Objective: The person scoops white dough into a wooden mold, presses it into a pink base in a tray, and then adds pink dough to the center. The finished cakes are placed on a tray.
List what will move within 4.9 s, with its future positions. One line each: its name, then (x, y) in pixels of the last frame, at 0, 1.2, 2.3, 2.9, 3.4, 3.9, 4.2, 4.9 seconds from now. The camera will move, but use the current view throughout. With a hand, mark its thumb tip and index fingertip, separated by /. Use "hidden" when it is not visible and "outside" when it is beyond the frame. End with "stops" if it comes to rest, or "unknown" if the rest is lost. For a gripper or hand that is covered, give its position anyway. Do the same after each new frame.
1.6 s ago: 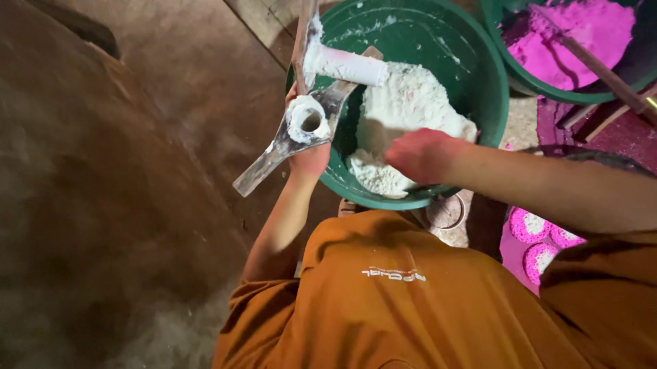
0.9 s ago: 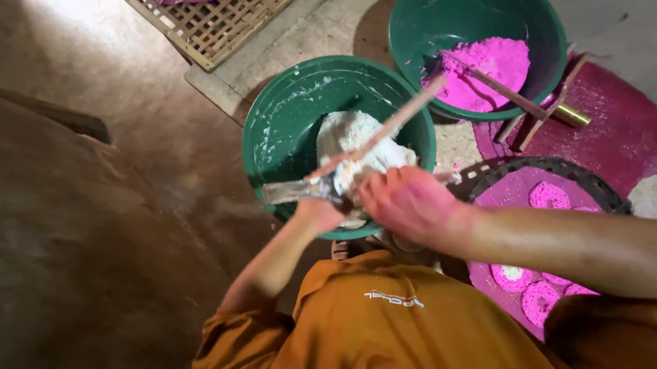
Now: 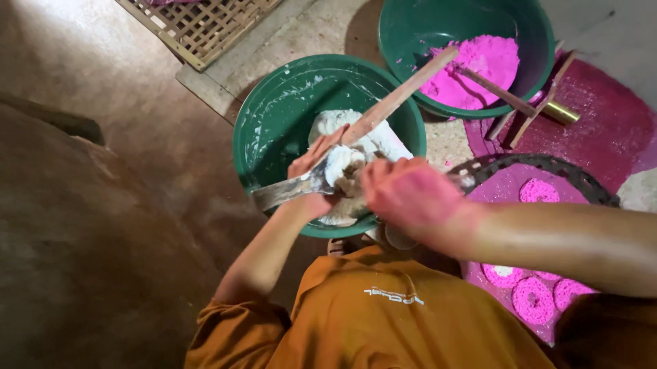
wooden mold with brass tube: (334, 172) (293, 117) (283, 107) (238, 106) (400, 197) (582, 331) (591, 296) outside
wooden plunger with white piston: (375, 116) (276, 59) (277, 26) (216, 29) (519, 147) outside outside outside
wooden-handled spatula with white dough: (452, 179) (334, 166) (344, 95) (339, 118) (318, 199) stops
black woven round tray: (536, 238) (536, 238) (536, 238) (536, 238) (536, 238) (536, 238) (536, 238) (524, 259)
left hand: (346, 183)/(351, 144) (315, 115)/(266, 74) (315, 125)/(308, 99) (271, 120)/(265, 106) (410, 235)/(433, 200) outside/(637, 365) (591, 341)/(607, 301) (459, 204)/(473, 187)
right hand: (396, 185)/(390, 175) (362, 178)/(346, 152) (365, 115)/(355, 88) (360, 135)/(350, 117) (562, 172)/(520, 101) outside outside outside

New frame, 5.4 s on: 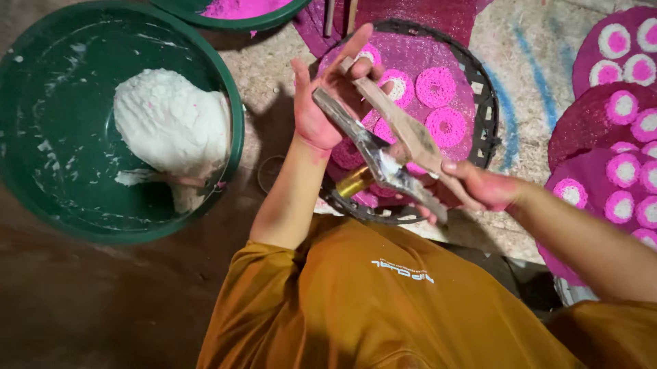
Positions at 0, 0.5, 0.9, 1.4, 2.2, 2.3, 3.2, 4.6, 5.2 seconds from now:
wooden mold with brass tube: (380, 164) (352, 127) (360, 135) (399, 151) (407, 112) (408, 114) (453, 135) (474, 61) (450, 30)
wooden plunger with white piston: (413, 138) (378, 114) (391, 123) (429, 146) (435, 105) (437, 107) (481, 133) (498, 51) (477, 20)
left hand: (298, 66)/(356, 47) (276, 49)/(299, 62) (290, 44)/(312, 59) (356, 68)/(372, 85) (370, 17)/(383, 39) (369, 19)/(382, 40) (431, 47)/(439, 64) outside outside
right hand: (445, 158)/(411, 182) (401, 129)/(409, 153) (413, 138)/(404, 162) (458, 168)/(451, 191) (461, 123)/(454, 141) (460, 122)/(455, 146) (506, 151)/(497, 175) (526, 65)/(520, 90) (501, 39)/(492, 61)

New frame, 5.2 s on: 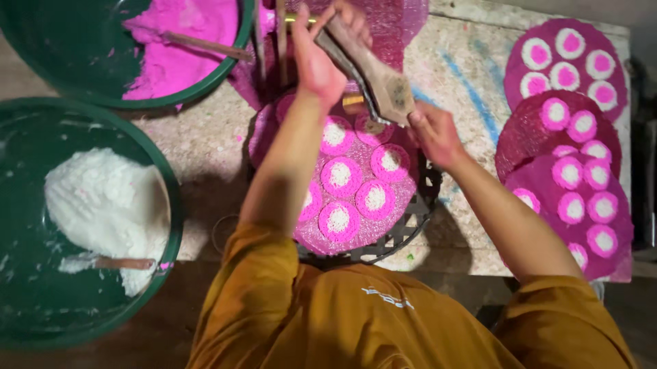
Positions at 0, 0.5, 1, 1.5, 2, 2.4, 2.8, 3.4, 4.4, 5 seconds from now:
wooden mold with brass tube: (368, 100) (376, 33) (382, 22) stops
wooden plunger with white piston: (390, 90) (358, 35) (369, 25) stops
black woven round tray: (344, 174) (337, 172) (335, 169) (333, 160) stops
purple mesh sheet with nine pink cakes: (337, 169) (337, 169) (326, 166) (329, 162) (353, 162) (507, 130) (532, 88) (549, 91) stops
purple mesh sheet with ten pink cakes: (570, 210) (570, 210) (570, 210) (570, 210) (570, 210) (570, 210) (570, 210) (552, 228) (539, 237) (539, 240)
left hand: (304, 5)/(338, 19) (233, 160)/(227, 140) (248, 138)/(245, 124) (260, 127)/(257, 121) (302, 97)/(299, 95) (474, 58)/(470, 53) (498, 28)/(498, 22) (504, 184)/(509, 173) (512, 215)/(502, 213) (516, 219)/(511, 206)
right hand: (413, 109)/(412, 125) (376, 59)/(392, 42) (409, 140)/(410, 134) (409, 167)/(409, 167) (437, 153)/(442, 152) (617, 124)/(619, 121) (634, 86)/(631, 89) outside (631, 271)/(633, 273) (624, 277)/(631, 277)

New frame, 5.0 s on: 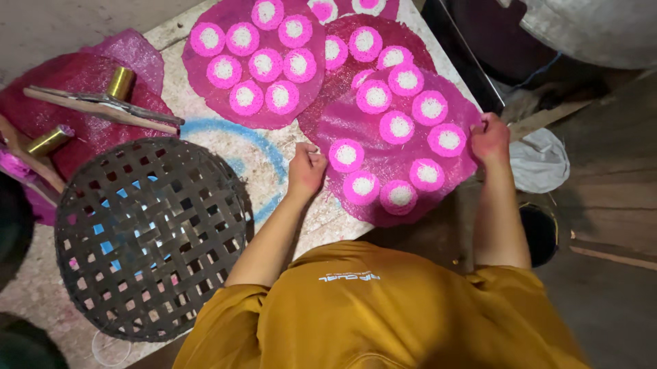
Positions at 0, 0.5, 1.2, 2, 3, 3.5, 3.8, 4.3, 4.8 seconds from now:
black woven round tray: (153, 239) (153, 239) (153, 239) (153, 239) (153, 239) (153, 239) (153, 239) (161, 217) (158, 221)
purple mesh sheet with ten pink cakes: (396, 144) (402, 146) (389, 113) (284, 96) (282, 103) (288, 111) (291, 115) (284, 107) (284, 107)
left hand: (323, 156)/(313, 150) (330, 133)/(324, 130) (297, 105)/(297, 102) (196, 114)/(197, 113) (203, 113)/(200, 114) (223, 134)/(218, 126) (219, 131)/(216, 128) (227, 157)/(218, 148) (208, 191)/(197, 181)
right hand: (471, 120)/(478, 115) (480, 107)/(480, 108) (449, 48)/(449, 54) (307, 14)/(309, 18) (296, 152)/(297, 147) (310, 178)/(312, 174) (339, 155)/(342, 159) (383, 142)/(380, 139) (325, 165)/(323, 169)

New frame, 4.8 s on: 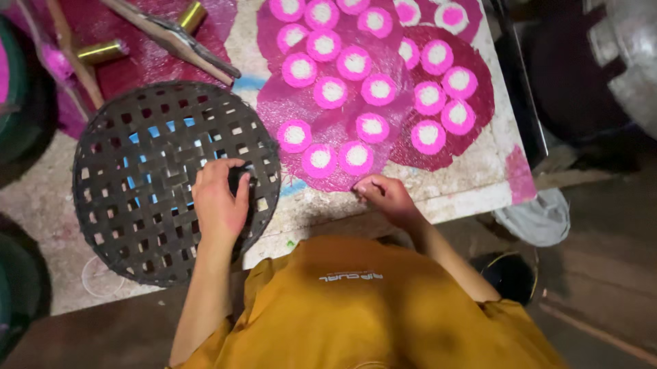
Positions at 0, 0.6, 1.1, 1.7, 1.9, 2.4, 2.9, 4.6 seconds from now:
wooden mold with brass tube: (180, 33) (180, 33) (165, 15) (113, 100) (89, 255) (44, 282) (7, 275) (78, 306)
wooden plunger with white piston: (169, 42) (169, 42) (154, 24) (120, 82) (102, 239) (56, 296) (27, 291) (88, 293)
black woven round tray: (177, 183) (145, 195) (145, 187) stops
dark red mesh sheet: (133, 43) (133, 43) (133, 43) (133, 43) (133, 43) (119, 28) (89, 20) (178, 86)
left hand: (247, 177)/(239, 163) (33, 248)/outside (5, 282)/outside outside (22, 243)/outside outside outside (26, 303)/(19, 298)
right hand: (363, 189)/(358, 192) (233, 180)/(232, 176) (124, 70)/(125, 44) (60, 144)/(77, 118) (7, 187)/(15, 185) (138, 24)/(158, 25) outside (174, 22)/(181, 29)

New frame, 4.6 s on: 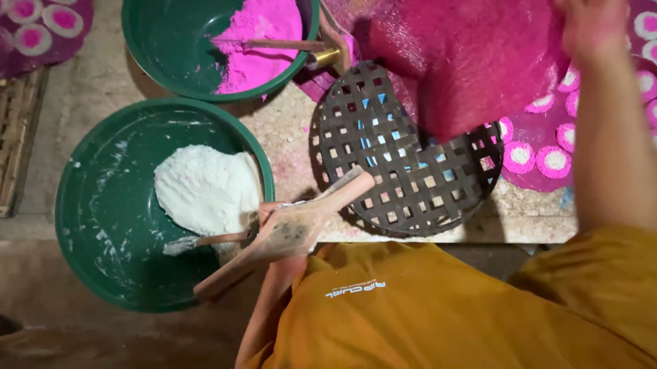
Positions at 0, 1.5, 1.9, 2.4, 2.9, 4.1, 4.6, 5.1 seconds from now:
wooden mold with brass tube: (282, 238) (369, 272) (333, 267) (243, 248) (152, 280) (74, 304) (110, 291) (95, 292)
wooden plunger with white piston: (289, 230) (357, 267) (324, 260) (236, 274) (145, 264) (109, 215) (46, 236) (25, 246)
wooden-handled spatula with white dough: (212, 240) (212, 240) (212, 240) (212, 240) (212, 240) (212, 240) (210, 229) (206, 217)
black woven round tray: (407, 147) (407, 147) (414, 144) (383, 130) stops
dark red mesh sheet: (477, 62) (473, 89) (410, 133) (398, 131) stops
thin white ring: (315, 209) (315, 209) (312, 212) (309, 216) (334, 177) (263, 189) stops
left hand: (300, 215)/(293, 210) (372, 240)/(352, 244) (348, 241)/(326, 240) (261, 250)/(237, 240) (216, 265)/(195, 247) (101, 316)/(118, 282) (132, 263)/(83, 269) (115, 262)/(65, 271)
right hand: (561, 1)/(562, 7) (550, 76)/(551, 57) (483, 127)/(486, 121) (306, 246)/(296, 240) (290, 193)/(289, 167) (99, 167)/(58, 171) (199, 223)/(203, 220) (213, 206)/(202, 219)

